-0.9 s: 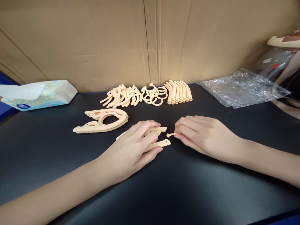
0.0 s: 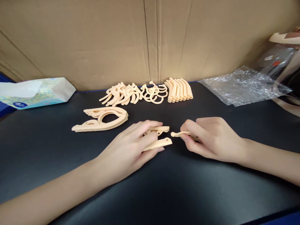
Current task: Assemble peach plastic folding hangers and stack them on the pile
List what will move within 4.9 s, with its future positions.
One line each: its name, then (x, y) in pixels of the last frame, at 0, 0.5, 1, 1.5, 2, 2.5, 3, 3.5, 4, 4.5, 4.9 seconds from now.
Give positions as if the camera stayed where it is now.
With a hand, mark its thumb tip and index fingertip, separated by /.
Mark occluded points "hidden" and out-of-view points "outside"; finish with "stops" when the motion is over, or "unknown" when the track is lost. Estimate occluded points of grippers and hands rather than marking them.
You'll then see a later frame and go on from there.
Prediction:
peach folding hanger: (147, 137) (149, 135) (150, 135) (152, 139) (152, 139) (152, 140) (152, 140) (152, 141) (149, 139) (149, 139) (148, 137)
small peach hanger clip: (187, 134) (183, 133) (184, 132) (186, 139) (185, 141) (184, 142) (183, 144) (187, 147) (188, 136) stops
left hand: (160, 145)/(158, 147) (157, 146)/(161, 145) (160, 146)/(159, 147) (161, 150)/(160, 148) (161, 151)/(161, 148) (162, 151)/(161, 149) (162, 151)/(162, 149) (161, 151)/(161, 150) (159, 143)/(160, 138) (146, 130)/(151, 137) (146, 130)/(151, 131)
right hand: (183, 132)/(187, 138) (178, 135)/(175, 136) (179, 136)/(177, 141) (178, 145)/(181, 149) (176, 147)/(181, 149) (177, 147)/(185, 146) (176, 145)/(186, 146) (175, 149)/(184, 145) (180, 139)/(180, 137) (182, 139)/(181, 137) (183, 138)/(184, 140)

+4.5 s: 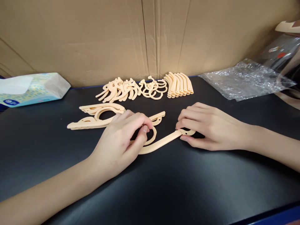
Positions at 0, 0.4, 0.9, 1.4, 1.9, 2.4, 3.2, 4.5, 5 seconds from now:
peach folding hanger: (148, 136) (147, 133) (147, 127) (148, 127) (150, 129) (151, 130) (153, 129) (156, 129) (159, 132)
small peach hanger clip: (189, 133) (190, 133) (192, 129) (190, 130) (181, 136) (172, 145) (169, 142) (174, 128) (171, 128)
left hand: (145, 126)/(150, 133) (145, 126)/(150, 127) (149, 129)/(153, 127) (156, 136)/(152, 128) (165, 144)/(153, 126) (160, 134)/(153, 125) (148, 123)/(153, 120) (150, 127)/(156, 121) (153, 134)/(160, 127)
right hand: (183, 135)/(181, 133) (183, 134)/(185, 136) (182, 132)/(184, 125) (183, 126)/(186, 121) (183, 165)/(179, 141) (183, 165)/(176, 153) (181, 158)/(175, 148) (178, 135)/(174, 126) (179, 133)/(175, 125)

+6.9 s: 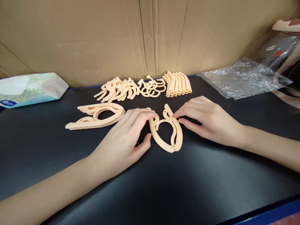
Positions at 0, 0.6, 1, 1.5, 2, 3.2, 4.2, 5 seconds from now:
small peach hanger clip: (168, 117) (164, 116) (159, 118) (156, 120) (155, 123) (154, 121) (153, 125) (151, 125)
left hand: (149, 132)/(158, 119) (152, 133)/(155, 119) (156, 136)/(156, 119) (159, 140)/(157, 115) (161, 145)/(157, 117) (163, 148)/(159, 116) (161, 148)/(161, 116) (163, 148)/(162, 113)
right hand: (180, 120)/(173, 120) (178, 132)/(173, 122) (175, 150)/(168, 124) (183, 140)/(167, 126) (180, 144)/(165, 121) (181, 120)/(185, 128) (178, 132)/(187, 132) (176, 146)/(181, 138)

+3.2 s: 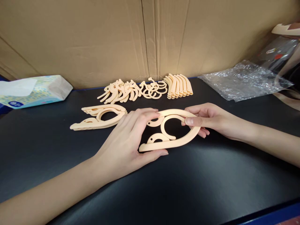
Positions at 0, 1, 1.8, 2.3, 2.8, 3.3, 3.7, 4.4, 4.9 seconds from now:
peach folding hanger: (170, 129) (168, 132) (163, 135) (163, 135) (155, 119) (92, 109) (94, 113) (98, 114) (99, 114)
left hand: (165, 149)/(161, 118) (163, 149)/(163, 118) (165, 149)/(164, 115) (166, 150)/(163, 116) (153, 129)/(156, 96) (96, 118)/(97, 92) (98, 122)/(101, 98) (101, 122)/(104, 102) (100, 125)/(103, 103)
right hand: (182, 122)/(186, 129) (179, 134)/(188, 134) (178, 147)/(182, 139) (178, 138)/(179, 139) (198, 110)/(175, 115) (192, 111)/(173, 115) (182, 123)/(170, 121) (180, 128)/(171, 124) (179, 128)/(170, 124)

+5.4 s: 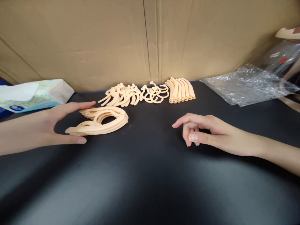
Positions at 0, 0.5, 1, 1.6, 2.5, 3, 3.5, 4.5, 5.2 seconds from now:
curved peach hanger arm: (191, 88) (191, 88) (191, 88) (191, 88) (191, 88) (191, 88) (191, 88) (194, 87) (169, 125)
curved peach hanger arm: hidden hidden hidden hidden hidden hidden hidden (192, 87) (167, 127)
left hand: (91, 131)/(91, 103) (87, 128)/(90, 105) (89, 128)/(91, 104) (92, 110)/(94, 96) (136, 160)/(152, 144) (131, 161)/(149, 144) (130, 163)/(149, 144) (131, 163)/(148, 144) (124, 154)/(141, 148)
right hand: (185, 138)/(174, 131) (185, 138)/(174, 132) (185, 138)/(173, 132) (186, 140)/(174, 133) (186, 116)/(179, 115) (175, 80)/(188, 74) unknown

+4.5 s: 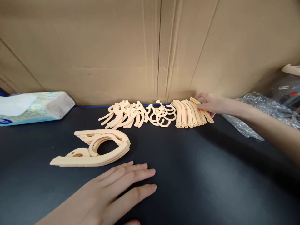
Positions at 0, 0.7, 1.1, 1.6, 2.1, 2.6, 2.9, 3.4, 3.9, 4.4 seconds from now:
curved peach hanger arm: (204, 111) (181, 161) (176, 164) (176, 155) (175, 157) (174, 160) (173, 155) (172, 154) (175, 153) (176, 153)
curved peach hanger arm: (202, 111) (179, 164) (175, 167) (178, 171) (176, 172) (172, 167) (171, 161) (171, 161) (178, 164) (181, 166)
left hand: (131, 215)/(156, 190) (123, 203)/(147, 195) (125, 197)/(147, 195) (126, 202)/(153, 187) (131, 219)/(156, 185) (134, 215)/(154, 174) (133, 217)/(152, 171) (134, 216)/(153, 172) (136, 215)/(156, 174) (139, 207)/(159, 175)
right hand: (193, 108)/(190, 105) (181, 165)/(181, 169) (178, 169)/(177, 175) (172, 161)/(169, 162) (170, 162)/(166, 163) (170, 169)/(169, 164) (169, 162)/(170, 159) (168, 162)/(169, 158) (166, 168)/(167, 158) (165, 130)/(167, 128)

